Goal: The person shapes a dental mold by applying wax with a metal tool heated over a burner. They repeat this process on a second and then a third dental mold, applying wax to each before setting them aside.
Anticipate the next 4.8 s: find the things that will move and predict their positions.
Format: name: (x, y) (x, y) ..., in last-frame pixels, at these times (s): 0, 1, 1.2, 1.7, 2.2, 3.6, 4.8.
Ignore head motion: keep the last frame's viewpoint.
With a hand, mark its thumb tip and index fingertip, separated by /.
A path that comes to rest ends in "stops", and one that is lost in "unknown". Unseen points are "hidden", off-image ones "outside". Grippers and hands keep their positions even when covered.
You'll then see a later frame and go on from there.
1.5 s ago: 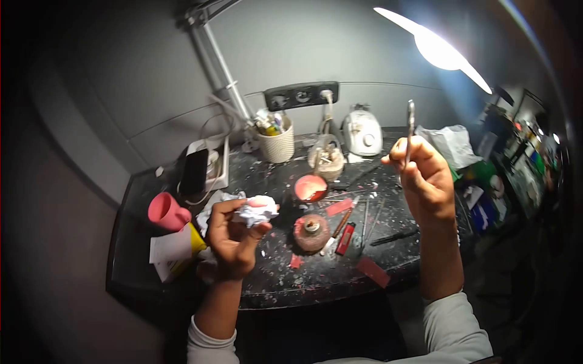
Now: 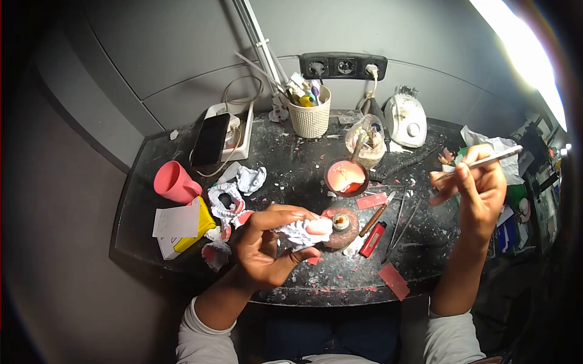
white dental mold with pink wax: (305, 232) (322, 239) (322, 239) (322, 238) (264, 193) (226, 174) (235, 180)
metal wax carving tool: (481, 162) (385, 279) (384, 280) (400, 265) (383, 300) (374, 307) (375, 312)
left hand: (317, 252)/(297, 214) (323, 248)/(317, 229) (322, 248)/(316, 230) (314, 244)/(315, 226) (271, 203)/(247, 175) (224, 181)/(207, 155) (239, 188)/(214, 158)
right hand: (458, 161)/(464, 155) (347, 262)/(348, 248) (346, 261)/(348, 247) (363, 246)/(370, 225) (349, 272)/(354, 249) (355, 284)/(346, 266) (340, 287)/(337, 266)

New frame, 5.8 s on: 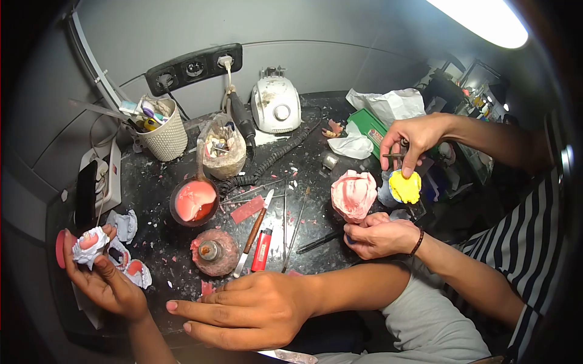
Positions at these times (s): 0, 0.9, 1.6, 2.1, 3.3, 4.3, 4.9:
white dental mold with pink wax: (90, 246) (89, 246) (93, 244) (96, 245) (127, 278) (161, 296) (164, 293)
metal wax carving tool: (268, 353) (270, 354) (266, 357) hidden (243, 338) (226, 322) (246, 326)
left hand: (92, 255)/(69, 229) (89, 253)/(67, 230) (94, 253)/(72, 229) (96, 251)/(74, 227) (109, 292)/(126, 240) (161, 317)/(158, 263) (177, 319)/(153, 269)
right hand: (219, 327)/(203, 318) (220, 329)/(204, 319) (220, 344)/(201, 329) (224, 346)/(203, 329) (212, 334)/(199, 305) (203, 332)/(199, 304) (212, 317)/(193, 301)

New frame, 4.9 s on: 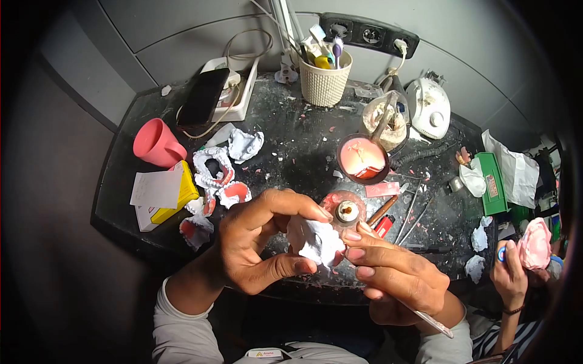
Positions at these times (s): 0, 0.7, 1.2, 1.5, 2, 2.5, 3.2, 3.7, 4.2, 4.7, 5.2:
white dental mold with pink wax: (316, 241) (303, 230) (302, 227) (315, 233) (322, 252) (322, 252) (323, 254) (307, 221) (332, 236) (333, 251) (331, 250)
metal wax carving tool: (404, 304) (452, 303) (462, 309) (405, 303) (386, 311) (382, 313) (378, 324) (457, 291) (394, 305) (396, 320) (398, 319)
left hand: (314, 274)/(316, 210) (295, 257)/(303, 188) (288, 255)/(294, 175) (316, 258)/(302, 228) (317, 270)/(304, 245) (316, 271)/(307, 250) (317, 270)/(309, 252) (318, 253)/(295, 199) (328, 247)/(324, 226) (328, 255)/(331, 230) (332, 257)/(326, 231)
right hand: (355, 284)/(361, 264) (412, 317)/(428, 273) (424, 335)/(435, 282) (363, 279)/(375, 259) (345, 281)/(354, 271) (341, 282)/(350, 271) (340, 286)/(347, 276) (429, 324)/(428, 278) (363, 285)/(385, 267) (357, 285)/(371, 271) (355, 286)/(371, 270)

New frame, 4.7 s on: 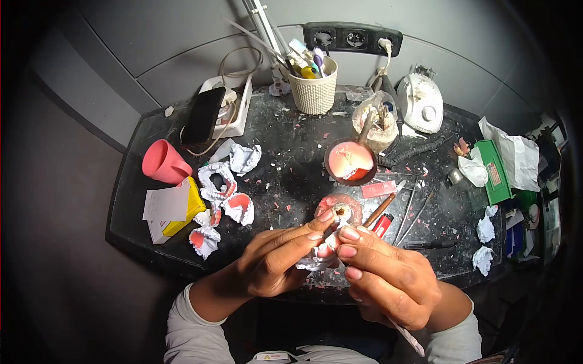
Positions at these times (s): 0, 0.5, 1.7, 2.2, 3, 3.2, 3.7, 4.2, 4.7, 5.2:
white dental mold with pink wax: (322, 249) (320, 249) (318, 241) (316, 242) (317, 236) (309, 238) (317, 250) (318, 249) (316, 248) (319, 239)
metal wax carving tool: (383, 313) (384, 313) (403, 266) (402, 262) (428, 248) (461, 255) (391, 304) (387, 310) (392, 308) (414, 272)
left hand: (320, 254)/(316, 229) (324, 256)/(312, 231) (318, 253)/(323, 213) (316, 260)/(321, 214) (317, 263)/(317, 213) (318, 259)/(300, 215) (321, 272)/(313, 239) (324, 265)/(314, 237) (317, 262)/(317, 236) (318, 252)/(318, 215)
right hand: (344, 280)/(353, 265) (342, 281)/(353, 265) (361, 259)/(363, 243) (358, 262)/(360, 244) (379, 264)/(383, 239) (441, 275)/(439, 248) (346, 269)/(348, 254) (342, 278)/(346, 260) (346, 274)/(348, 258) (369, 259)/(371, 246)

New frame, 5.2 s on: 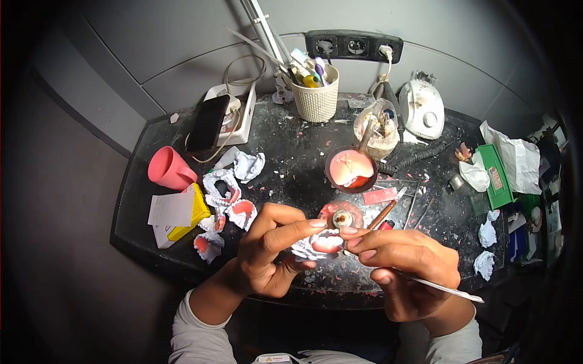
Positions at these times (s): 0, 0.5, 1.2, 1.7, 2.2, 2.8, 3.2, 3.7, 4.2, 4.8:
white dental mold with pink wax: (319, 245) (315, 245) (306, 246) (308, 257) (307, 258) (305, 264) (304, 265) (307, 240) (313, 246) (314, 247)
metal wax carving tool: (410, 277) (401, 276) (450, 276) (381, 304) (386, 309) (387, 310) (384, 306) (427, 273) (377, 306) (373, 307)
left hand: (318, 257)/(318, 221) (316, 253)/(321, 222) (292, 258)/(316, 216) (290, 250)/(318, 235) (286, 250)/(322, 237) (280, 245)/(321, 246) (278, 242)/(321, 248) (303, 265)/(300, 222) (324, 259)/(300, 236) (327, 263)/(305, 242)
right hand: (366, 264)/(368, 252) (358, 265)/(357, 251) (399, 317)/(398, 273) (341, 289)/(343, 273) (340, 293)/(342, 279) (341, 297)/(343, 282) (341, 294)/(343, 287) (391, 269)/(396, 247) (339, 278)/(342, 259) (334, 278)/(338, 262)

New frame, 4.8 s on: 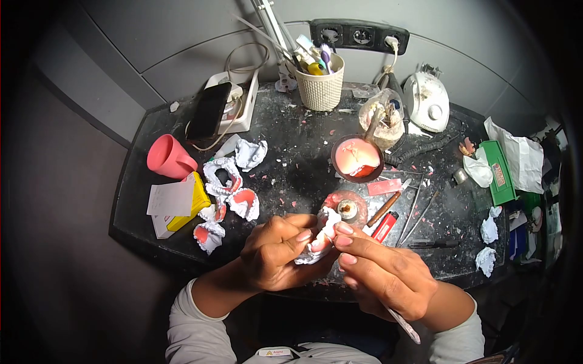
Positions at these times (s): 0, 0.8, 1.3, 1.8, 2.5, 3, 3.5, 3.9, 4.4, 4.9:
white dental mold with pink wax: (319, 238) (316, 239) (315, 236) (313, 238) (312, 236) (312, 233) (314, 234) (314, 231) (307, 245) (308, 247)
metal wax carving tool: (381, 301) (381, 301) (407, 257) (409, 259) (461, 265) (411, 289) (396, 294) (425, 287) (415, 296) (380, 312)
left hand: (332, 254)/(311, 232) (332, 255)/(306, 231) (321, 253)/(308, 219) (318, 259)/(307, 219) (312, 261)/(303, 215) (316, 259)/(298, 213) (320, 263)/(304, 215) (307, 249)/(308, 206) (280, 234)/(319, 224) (281, 232)/(318, 227)
right hand: (340, 270)/(346, 253) (343, 266)/(349, 252) (365, 247)/(368, 231) (364, 252)/(364, 244) (409, 294)/(410, 261) (364, 265)/(372, 246) (355, 267)/(358, 250) (370, 275)/(384, 252) (358, 300)/(368, 280) (338, 295)/(341, 277)

